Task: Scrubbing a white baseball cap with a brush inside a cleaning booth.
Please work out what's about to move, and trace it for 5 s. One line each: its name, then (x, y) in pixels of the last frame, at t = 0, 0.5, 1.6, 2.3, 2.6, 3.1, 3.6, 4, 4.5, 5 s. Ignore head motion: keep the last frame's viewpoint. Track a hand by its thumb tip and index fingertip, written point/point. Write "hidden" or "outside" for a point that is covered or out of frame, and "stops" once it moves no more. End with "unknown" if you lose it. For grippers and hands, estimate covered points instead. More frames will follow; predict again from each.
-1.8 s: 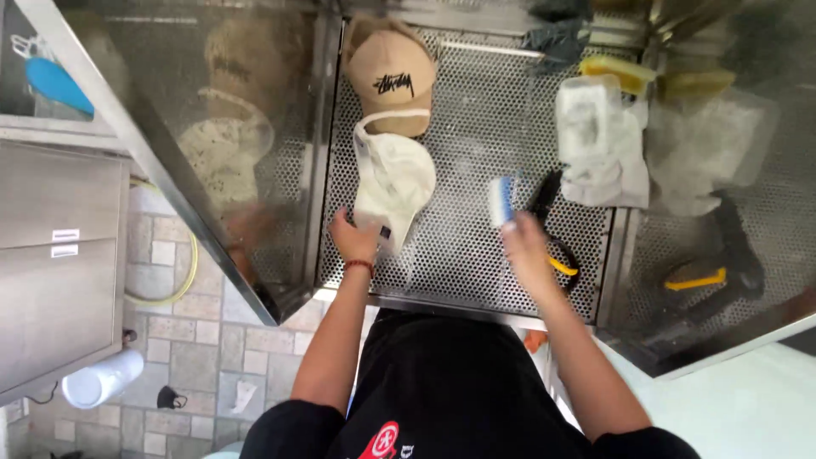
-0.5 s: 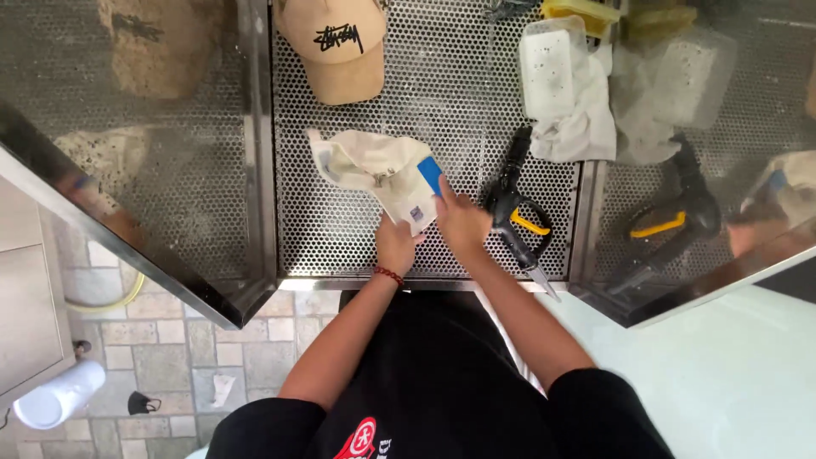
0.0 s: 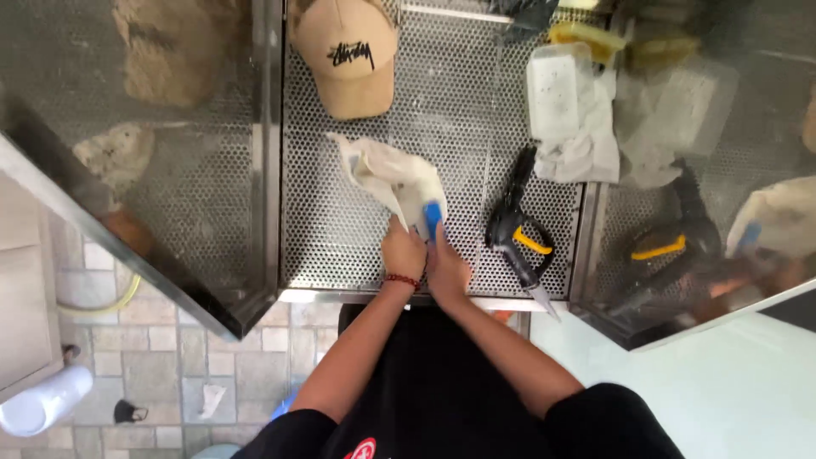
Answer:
white baseball cap: (395, 179) (397, 165) (409, 161) (399, 153) (398, 162) (399, 162) (403, 165) (401, 167) (402, 154) (413, 156)
blue scrub brush: (432, 218) (435, 166) (439, 185) (446, 166) (445, 161) (433, 155) (442, 175) (439, 150) (447, 184) (442, 176)
left hand: (409, 226)/(401, 212) (415, 235)/(389, 203) (423, 220)/(402, 173) (438, 211)/(442, 183) (434, 228)/(432, 211) (446, 232)/(447, 208) (446, 231)/(444, 210) (441, 238)/(438, 219) (447, 221)/(441, 201) (421, 204)/(385, 177)
right hand: (434, 237)/(446, 210) (434, 211)/(445, 183) (439, 208)/(450, 184) (449, 193)/(451, 173) (450, 183)/(455, 162) (446, 188)/(442, 165) (448, 201)/(450, 175) (444, 183)/(448, 160) (451, 207)/(457, 179) (444, 202)/(444, 181)

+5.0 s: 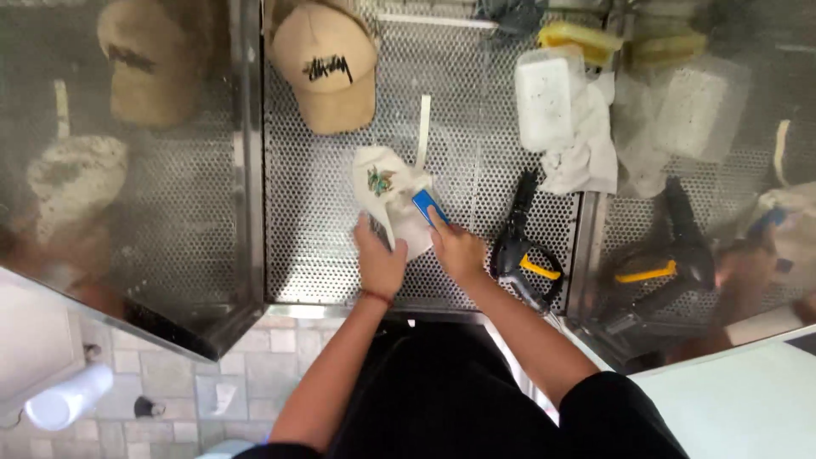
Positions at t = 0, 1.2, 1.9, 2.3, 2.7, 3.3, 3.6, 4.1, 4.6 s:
white baseball cap: (389, 194) (381, 208) (395, 223) (406, 246) (419, 232) (410, 254) (422, 253) (400, 259) (385, 300)
blue scrub brush: (427, 207) (406, 259) (428, 244) (458, 224) (404, 213) (400, 189) (401, 199) (422, 223) (444, 254)
left hand: (400, 241)/(360, 218) (388, 251)/(389, 236) (431, 202)/(455, 179) (382, 217)/(376, 183) (401, 210)/(396, 185) (377, 220)/(382, 195) (396, 214)/(396, 206) (370, 241)/(377, 216) (354, 262)/(354, 239)
right hand: (430, 233)/(429, 212) (411, 283)/(415, 256) (440, 261)/(442, 235) (452, 252)/(468, 230) (407, 234)/(425, 207) (419, 205)/(421, 180) (415, 222)/(412, 195) (446, 258)/(438, 228) (461, 280)/(461, 246)

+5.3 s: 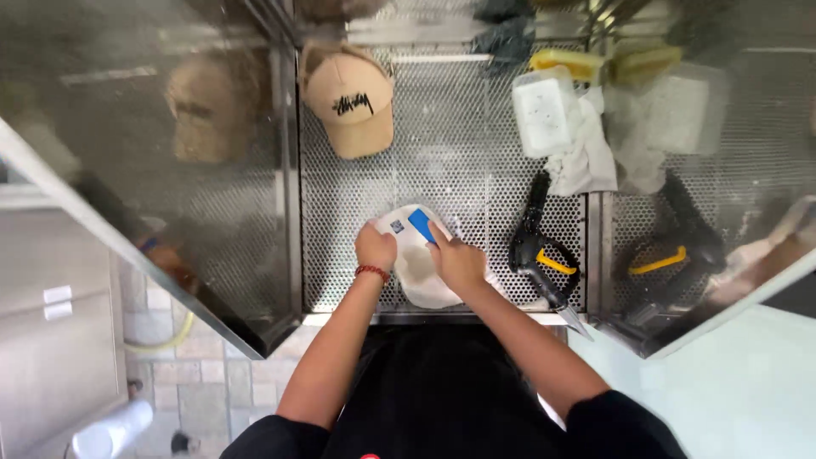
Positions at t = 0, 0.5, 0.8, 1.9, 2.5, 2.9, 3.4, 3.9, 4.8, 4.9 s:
white baseball cap: (421, 261) (433, 278) (433, 283) (433, 287) (431, 286) (433, 284) (423, 272) (440, 288) (387, 232) (384, 237)
blue scrub brush: (422, 226) (410, 213) (421, 226) (426, 236) (416, 239) (405, 226) (442, 250) (431, 231) (437, 216) (433, 206)
left hand: (385, 232)/(384, 223) (408, 240)/(391, 239) (407, 242)/(389, 242) (406, 243)/(391, 239) (404, 240)/(388, 240) (407, 243)/(393, 247) (404, 240)/(389, 244) (417, 246)/(391, 240) (366, 246)/(359, 221) (369, 246)/(363, 221)
right hand: (426, 248)/(427, 223) (423, 240)/(420, 219) (433, 248)/(430, 226) (434, 258)/(432, 237) (428, 258)/(422, 236) (423, 251)/(417, 231) (446, 267)/(446, 244) (437, 251)/(436, 229) (441, 211)/(454, 199) (442, 183)/(468, 189)

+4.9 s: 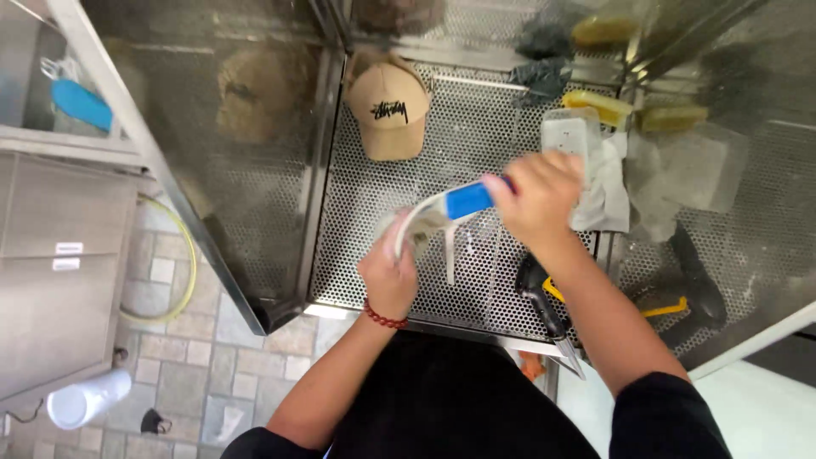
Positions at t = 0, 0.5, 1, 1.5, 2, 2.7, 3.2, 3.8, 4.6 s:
white baseball cap: (421, 227) (451, 260) (459, 271) (467, 253) (462, 250) (453, 252) (452, 270) (414, 228) (399, 221)
blue scrub brush: (473, 199) (466, 217) (464, 229) (474, 201) (467, 200) (439, 222) (415, 236) (578, 152) (581, 125)
left hand: (405, 234)/(402, 208) (413, 242)/(417, 227) (425, 240)/(435, 213) (429, 231)/(431, 223) (421, 227)/(423, 205) (414, 234)/(417, 221) (417, 230)/(420, 220) (364, 233)/(360, 210) (329, 235)/(345, 214)
right hand: (485, 177)/(510, 185) (472, 193)/(498, 201) (485, 191)/(499, 209) (488, 181)/(504, 191) (499, 169)/(504, 180) (492, 174)/(494, 172) (456, 175)/(473, 190) (578, 170)/(581, 176) (572, 132)/(589, 125)

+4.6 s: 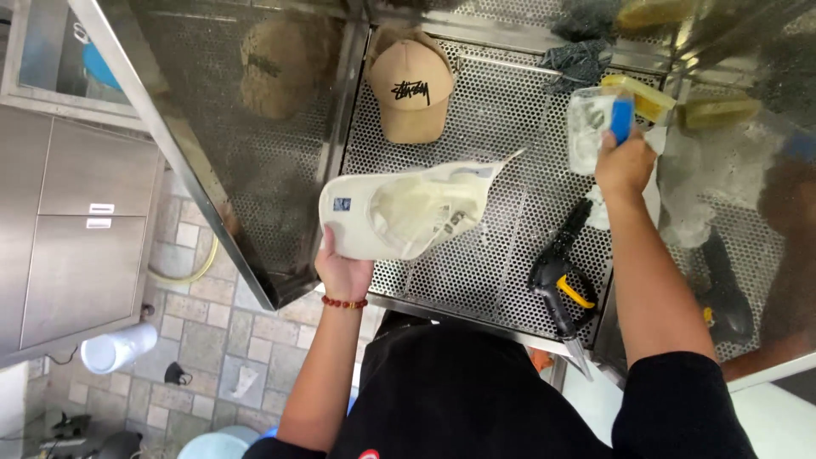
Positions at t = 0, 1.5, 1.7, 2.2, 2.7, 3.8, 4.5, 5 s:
white baseball cap: (402, 210) (444, 181) (439, 184) (447, 161) (417, 180) (435, 189) (420, 183) (417, 193)
blue scrub brush: (620, 121) (389, 205) (419, 203) (428, 154) (430, 219) (412, 241) (436, 256) (452, 243)
left hand: (325, 220)/(345, 197) (347, 175)/(390, 153) (338, 179)/(381, 151) (348, 188)/(381, 151) (326, 182)/(362, 146) (394, 193)/(407, 182) (381, 184)/(402, 171) (389, 215)/(412, 204)
right hand: (608, 128)/(630, 122) (401, 234)/(401, 203) (426, 227)/(430, 197) (430, 183)/(444, 150) (433, 245)/(440, 208) (412, 267)/(422, 233) (430, 277)/(448, 247) (432, 270)/(442, 260)

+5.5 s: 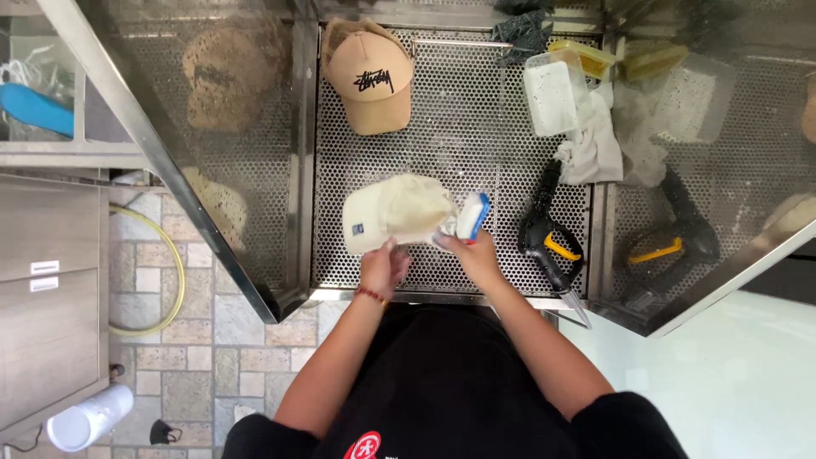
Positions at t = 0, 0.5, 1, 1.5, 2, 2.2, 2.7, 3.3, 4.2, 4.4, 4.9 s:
white baseball cap: (398, 212) (429, 219) (417, 230) (389, 232) (385, 248) (389, 235) (344, 242) (346, 220) (380, 225) (362, 222) (382, 212)
blue scrub brush: (474, 217) (473, 226) (488, 218) (421, 246) (433, 232) (441, 234) (428, 192) (431, 261) (415, 234) (385, 224) (453, 223)
left hand: (386, 241)/(397, 243) (455, 260)/(455, 247) (425, 224)/(419, 209) (362, 231)/(376, 212) (362, 245)/(369, 229) (377, 235)/(383, 229) (329, 247)/(342, 230) (367, 231)/(374, 224) (334, 252)/(368, 212) (348, 253)/(373, 205) (336, 250)/(345, 201)
right hand: (442, 239)/(443, 233) (474, 241)/(466, 230) (459, 240)/(465, 241) (419, 253)/(416, 238) (418, 238)/(424, 229) (414, 240)/(416, 230) (385, 227)/(385, 216) (382, 245)/(413, 248) (410, 242)/(420, 213) (397, 237)/(410, 205) (449, 239)/(464, 217)

